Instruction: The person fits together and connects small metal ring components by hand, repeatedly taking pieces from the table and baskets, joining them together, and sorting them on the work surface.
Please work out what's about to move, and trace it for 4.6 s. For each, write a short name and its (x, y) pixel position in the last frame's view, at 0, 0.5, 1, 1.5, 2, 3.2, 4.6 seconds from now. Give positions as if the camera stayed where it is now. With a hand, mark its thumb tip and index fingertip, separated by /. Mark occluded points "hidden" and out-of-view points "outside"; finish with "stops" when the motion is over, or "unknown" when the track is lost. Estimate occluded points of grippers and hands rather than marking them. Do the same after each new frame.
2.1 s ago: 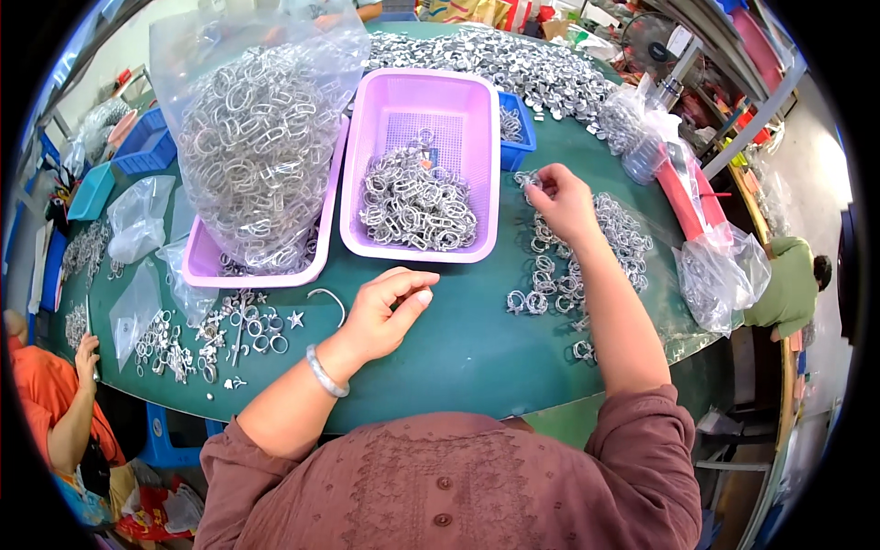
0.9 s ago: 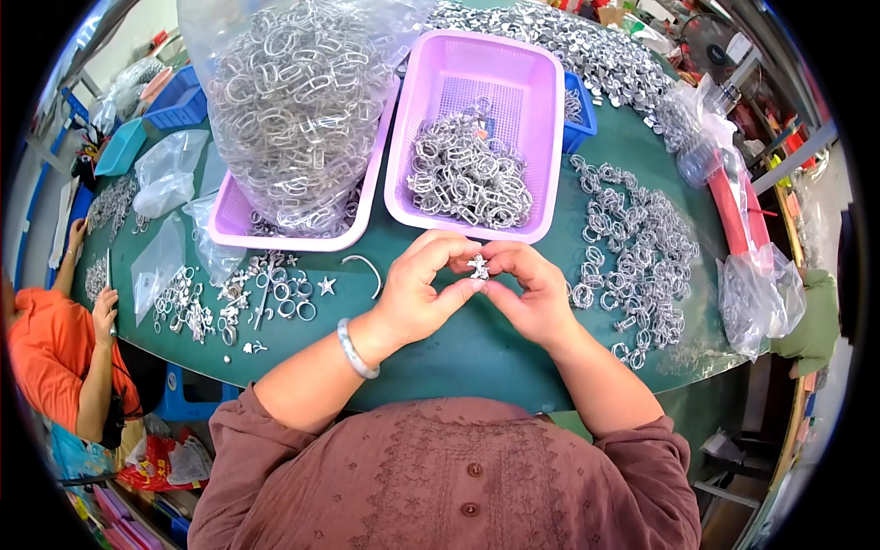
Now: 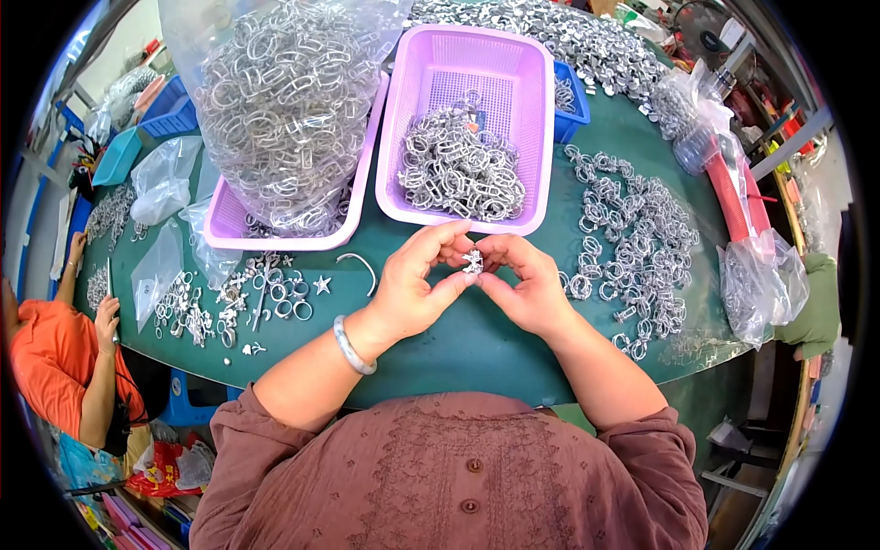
silver metal ring: (473, 261) (476, 255) (481, 252) (480, 249) (482, 247) (385, 362) (376, 358)
left hand: (469, 277)/(467, 222) (467, 271)/(472, 240) (468, 270)/(472, 237) (467, 267)/(475, 232) (466, 260)/(474, 231) (356, 369)/(358, 361) (350, 353)/(355, 363)
right hand: (479, 277)/(479, 250) (481, 273)/(485, 246) (488, 270)/(498, 230) (487, 269)/(501, 227) (493, 264)/(502, 232) (402, 354)/(404, 345) (395, 370)/(391, 336)

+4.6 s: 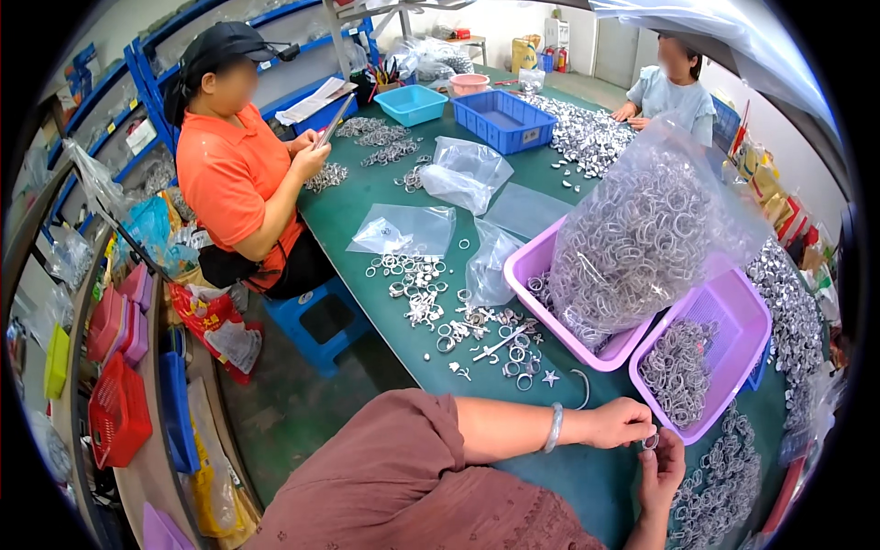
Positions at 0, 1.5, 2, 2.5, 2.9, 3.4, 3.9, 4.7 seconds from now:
silver metal ring: (650, 440) (654, 440) (677, 416) (683, 421) stops
left hand: (653, 430)/(641, 437) (654, 431)/(644, 437) (673, 409)/(668, 418) (678, 412)/(677, 420) (679, 409)/(680, 416) (676, 418)/(680, 417) (677, 419)/(685, 411) (680, 418)/(687, 410)
right hand: (648, 451)/(657, 434) (648, 453)/(662, 431) (671, 427)/(683, 410) (679, 432)/(690, 415) stops

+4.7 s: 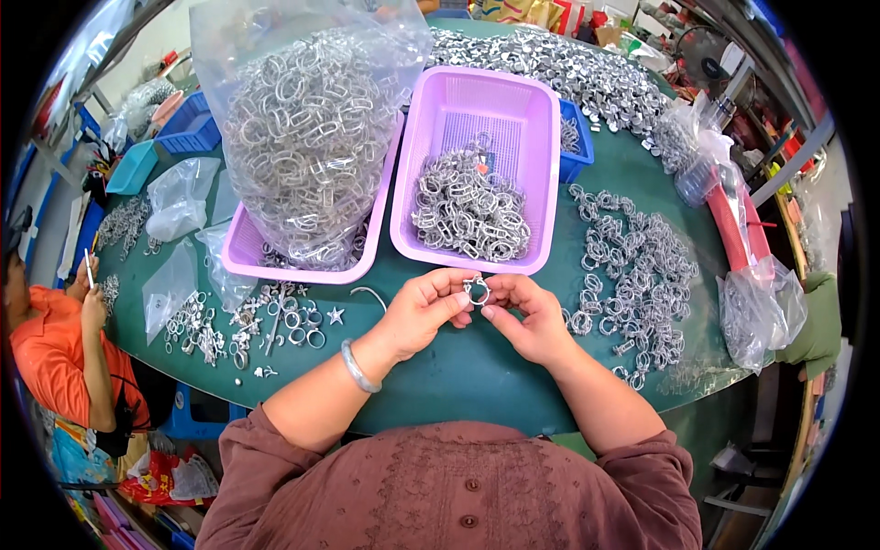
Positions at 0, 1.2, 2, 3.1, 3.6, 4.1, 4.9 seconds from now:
silver metal ring: (477, 291) (485, 293) (499, 336) (555, 233) hidden hidden hidden
left hand: (467, 298)/(478, 275) (478, 306)/(488, 274) (488, 327)/(504, 305) (554, 197)/(569, 195) (576, 131)/(536, 113) (611, 164)/(584, 138) (482, 396)/(491, 363)
right hand: (487, 312)/(488, 285) (498, 310)/(498, 293) (515, 362)/(515, 337) (540, 379)/(542, 364) (605, 372)/(601, 346) (662, 248)/(660, 218) (660, 272)/(665, 255)

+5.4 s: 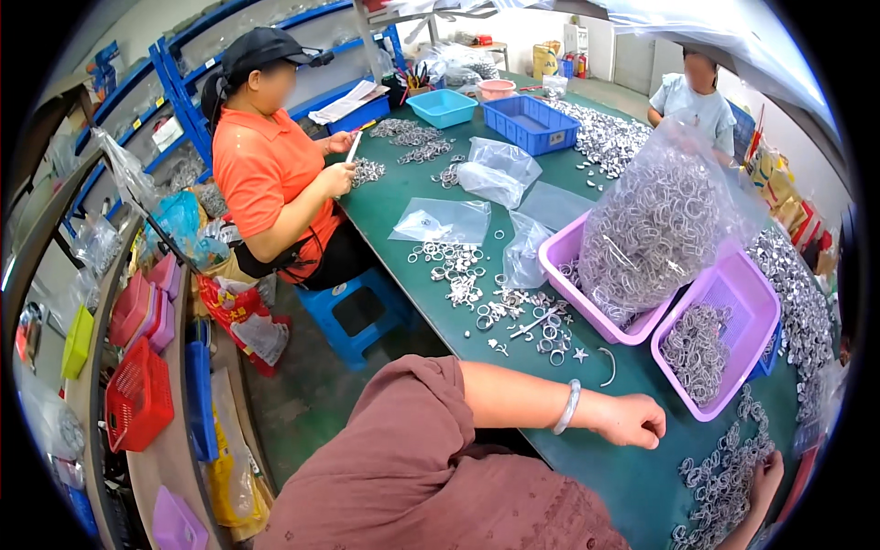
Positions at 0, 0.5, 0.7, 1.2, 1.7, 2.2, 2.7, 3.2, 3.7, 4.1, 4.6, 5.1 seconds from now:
silver metal ring: hidden (747, 451) (709, 454) (693, 459) (704, 441) (700, 450) (719, 426) (733, 411) (732, 404) (729, 404) (723, 401) (719, 407)
left hand: (651, 447)/(655, 436) (652, 454)/(658, 443) (682, 449)/(679, 447) (693, 448)/(685, 454) (703, 437)/(698, 436) (702, 442)/(695, 448) (716, 427)/(719, 421) (731, 413)/(736, 405) (727, 406)/(740, 393) (724, 408)/(734, 397) (716, 407)/(728, 394) (714, 411)/(724, 398)
right hand: (761, 464)/(767, 464) (745, 458)/(749, 458) (709, 458)/(715, 455) (687, 466)/(698, 460) (696, 454)/(711, 435) (693, 460)/(710, 443) (716, 434)/(724, 427) (730, 421)/(736, 415) (726, 414)/(733, 408) (724, 416)/(731, 408) (720, 411)/(729, 400) (714, 416)/(724, 402)

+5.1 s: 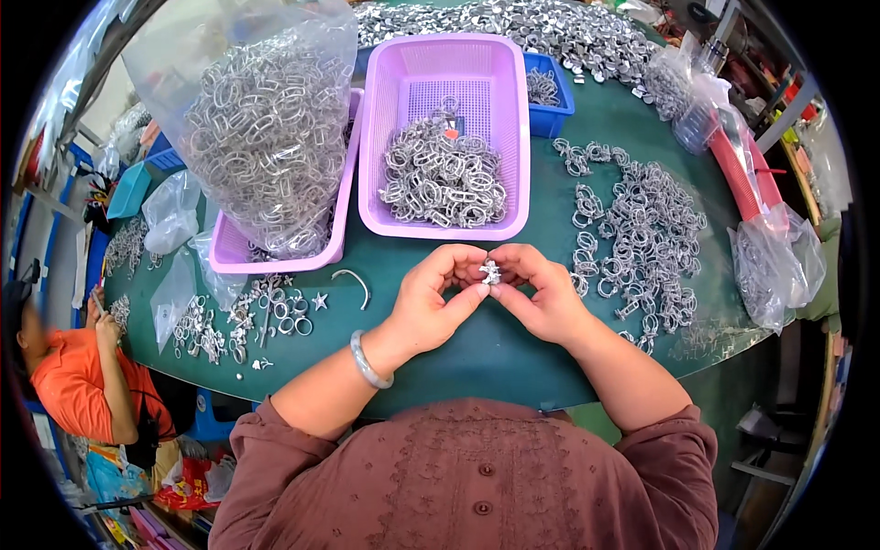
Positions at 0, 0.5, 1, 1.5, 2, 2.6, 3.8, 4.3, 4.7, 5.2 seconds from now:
silver metal ring: (491, 274) (493, 278) (479, 273) (479, 276) (479, 277) (480, 277) (482, 266) (468, 263) (462, 272) (464, 274)
left hand: (484, 289)/(485, 255) (484, 291)/(492, 274) (470, 284)/(476, 260) (467, 286)/(473, 265) (467, 286)/(477, 266) (467, 290)/(474, 255) (470, 286)/(474, 253) (454, 279)/(460, 246) (446, 288)/(452, 256) unknown

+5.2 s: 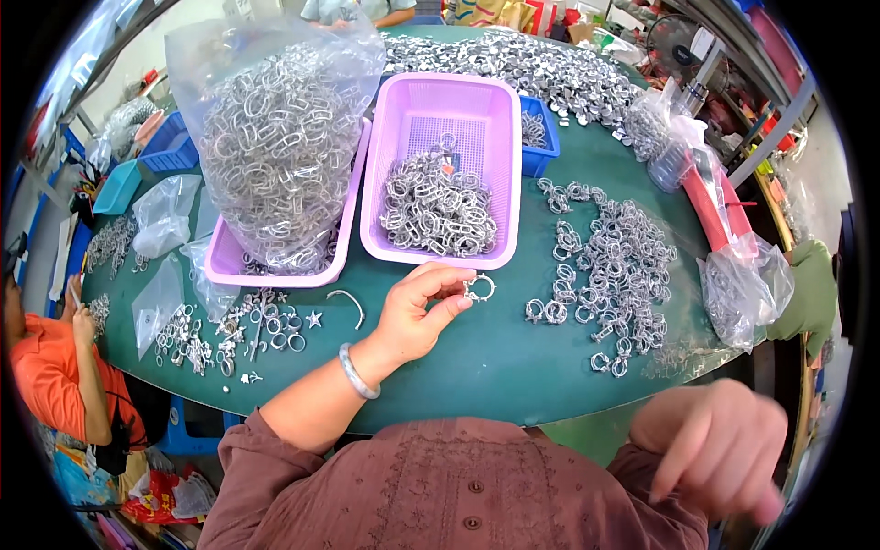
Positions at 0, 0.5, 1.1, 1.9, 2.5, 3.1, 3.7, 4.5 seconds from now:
silver metal ring: (478, 285) (480, 286) (476, 284) (477, 289) (474, 288) (473, 293) (475, 295) (487, 303)
right hand: (758, 502)/(712, 485) (750, 507)/(681, 490) (733, 479)/(656, 471) (489, 298)/(483, 290) (487, 295)/(479, 290) (486, 304)/(486, 288) (483, 313)/(483, 280) (497, 320)/(499, 292)

